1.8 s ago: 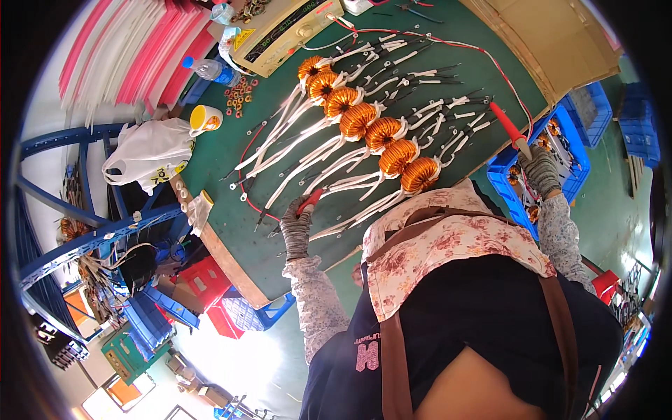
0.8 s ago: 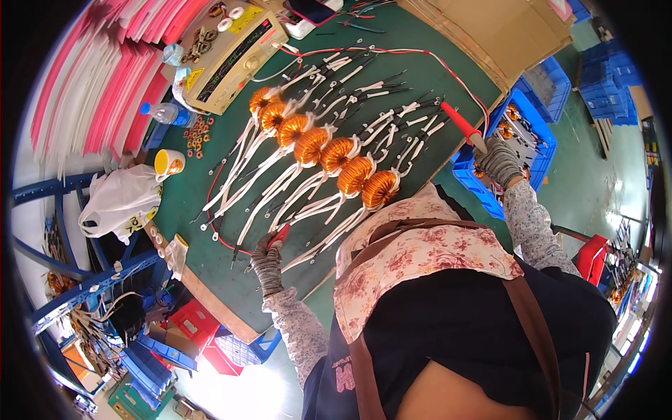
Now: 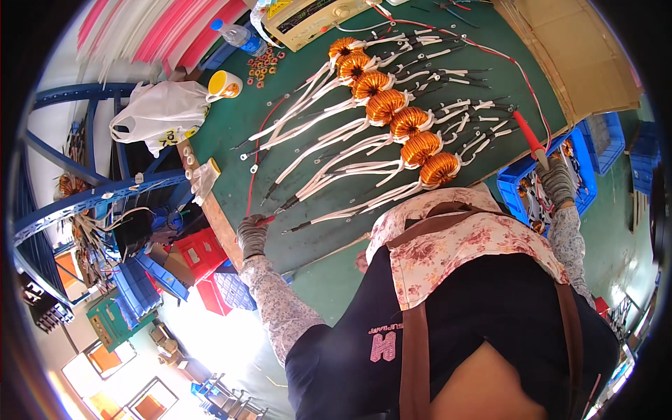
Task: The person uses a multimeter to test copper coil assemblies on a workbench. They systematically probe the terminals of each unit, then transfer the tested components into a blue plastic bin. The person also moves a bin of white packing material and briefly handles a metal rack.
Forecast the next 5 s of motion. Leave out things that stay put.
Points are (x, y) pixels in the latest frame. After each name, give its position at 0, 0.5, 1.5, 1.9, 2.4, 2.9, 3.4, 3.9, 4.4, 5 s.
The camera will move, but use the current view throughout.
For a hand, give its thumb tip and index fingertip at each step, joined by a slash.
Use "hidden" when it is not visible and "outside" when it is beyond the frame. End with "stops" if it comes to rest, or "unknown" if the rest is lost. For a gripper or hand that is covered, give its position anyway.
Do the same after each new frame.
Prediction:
red and white test probe: (529, 136) (529, 137) (533, 147) (530, 152) (527, 150) stops
small red test clip: (265, 220) (266, 215) (257, 220) (290, 202) (313, 189) (312, 189) (311, 190) (306, 189) (261, 232) (273, 220)
left hand: (263, 224)/(261, 216) (264, 220)/(261, 211) (254, 224)/(253, 215) (290, 207)/(286, 202) (315, 193)/(310, 188) (314, 193)/(308, 188) (313, 193)/(307, 188) (304, 195)/(299, 189) (258, 240)/(256, 230) (271, 226)/(267, 218)
right hand: (539, 163)/(545, 163) (539, 165)/(545, 166) (536, 176)/(541, 179) (534, 186)/(538, 184) (530, 183)/(536, 184) (528, 184)/(535, 184) (526, 186)/(531, 186) (529, 180)/(534, 179) stops

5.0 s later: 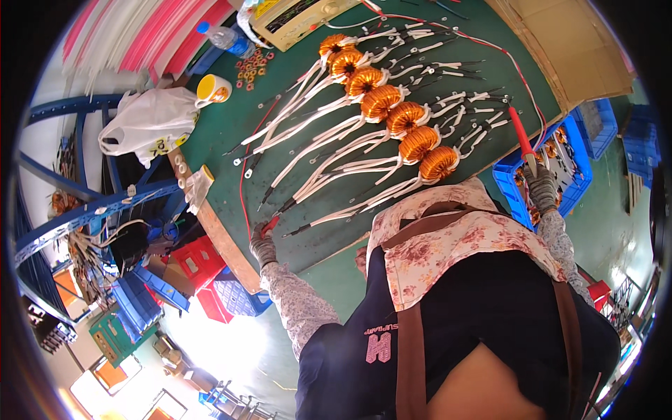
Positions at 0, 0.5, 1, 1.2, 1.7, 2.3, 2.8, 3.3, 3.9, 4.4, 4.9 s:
small red test clip: (271, 225) (274, 223) (273, 225) (271, 228) (304, 202) (345, 220) (342, 224) (346, 224) (286, 245) (274, 245) (271, 243)
left hand: (269, 230)/(264, 222) (266, 234)/(261, 224) (266, 234)/(260, 224) (263, 236)/(257, 227) (291, 215)/(287, 205) (335, 226)/(333, 215) (335, 230)/(332, 221) (334, 231)/(331, 221) (283, 248)/(279, 240) (272, 249)/(265, 241) (273, 244)/(266, 237)

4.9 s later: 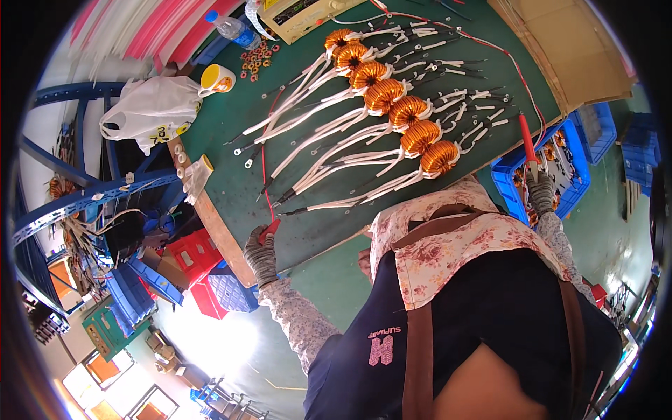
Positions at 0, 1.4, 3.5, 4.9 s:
red and white test probe: (528, 143) (551, 70) (532, 71) (532, 71)
small red test clip: (270, 230) hidden (295, 242) (295, 242)
copper coil with white leads: (439, 157) (439, 157) (538, 170) (562, 185)
left hand: (270, 235)/(264, 227) (314, 200)/(306, 191) (544, 157)/(544, 156) (507, 131)/(497, 150)
right hand: (528, 173)/(534, 176) (589, 90)/(587, 74) (564, 176)/(567, 166) (528, 166)/(533, 153)

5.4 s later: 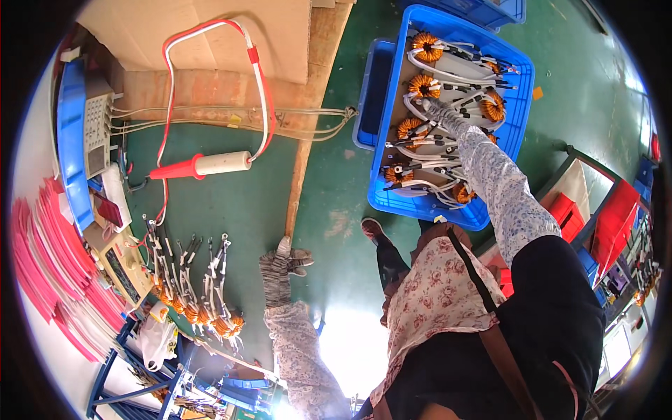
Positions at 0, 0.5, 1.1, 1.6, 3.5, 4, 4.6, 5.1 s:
copper coil with white leads: (228, 324) (228, 324) (228, 324) (228, 324) (507, 113) (491, 66) stops
left hand: (286, 239)/(299, 253) (286, 247)/(299, 264) (287, 235)/(298, 256) (273, 285)/(287, 265) (280, 221)/(294, 230) (245, 225)/(273, 257) (256, 223)/(283, 253) (286, 223)/(306, 231)
right hand: (419, 106)/(421, 101) (407, 106)/(422, 105) (419, 125)/(423, 114) (289, 289)/(280, 274) (452, 113)/(449, 93) (442, 83)/(442, 60) (400, 99)/(399, 79) (357, 203)/(343, 202)

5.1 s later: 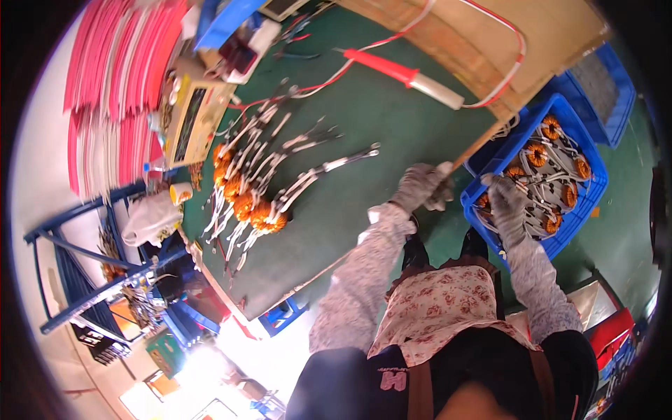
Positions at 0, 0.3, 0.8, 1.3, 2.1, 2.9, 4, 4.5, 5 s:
copper coil with white leads: (269, 216) (269, 216) (305, 246) (385, 281) (578, 152) stops
copper coil with white leads: (246, 205) (246, 205) (246, 205) (246, 205) (246, 205) (246, 205) (375, 269) (530, 195) (564, 176)
left hand: (450, 165)/(447, 185) (362, 216)/(368, 210) (295, 252)/(285, 239) (358, 290)/(355, 284) (512, 176)/(507, 159) (376, 214)/(368, 187) (345, 281)/(344, 271) (501, 214)/(499, 208) (489, 194)/(490, 179)
right hand: (493, 188)/(487, 180) (308, 218)/(295, 206) (332, 239)/(327, 231) (414, 282)/(419, 271) (568, 170)/(574, 169) (509, 210)/(509, 202) (414, 270)/(415, 260) (520, 214)/(522, 208) (545, 208)/(559, 201)

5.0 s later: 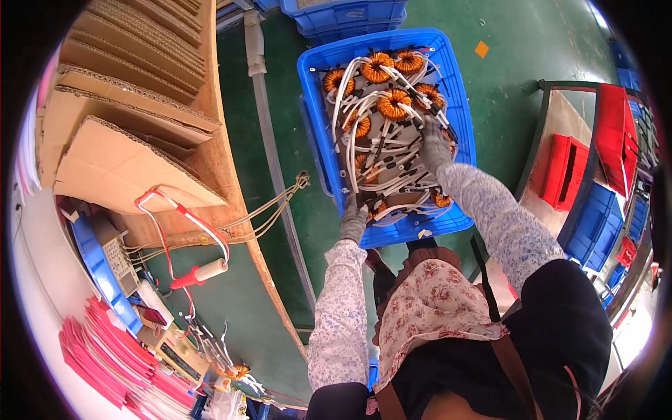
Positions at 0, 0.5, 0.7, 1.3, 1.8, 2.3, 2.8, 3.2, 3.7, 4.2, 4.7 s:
copper coil with white leads: (238, 372) (238, 372) (233, 375) (272, 366) (327, 347) (390, 176) (397, 148) (392, 148) (398, 146) (395, 155) (395, 155)
left hand: (364, 208)/(353, 194) (315, 328)/(302, 312) (248, 369)/(229, 371) (281, 377)/(263, 376) (327, 367)/(324, 364) (362, 226)/(362, 214) (362, 232)/(350, 219) (383, 243)/(380, 234) (394, 255)/(391, 243) (351, 309)/(348, 291) (268, 370)/(265, 357)
right hand: (425, 140)/(428, 117) (428, 158)/(418, 140) (383, 228)/(376, 218) (258, 364)/(248, 363) (336, 342)/(335, 333) (407, 180)/(408, 175) (435, 175)/(436, 151) (373, 232)/(374, 226) (390, 210)/(389, 204) (357, 251)/(351, 243) (210, 356)/(214, 355)

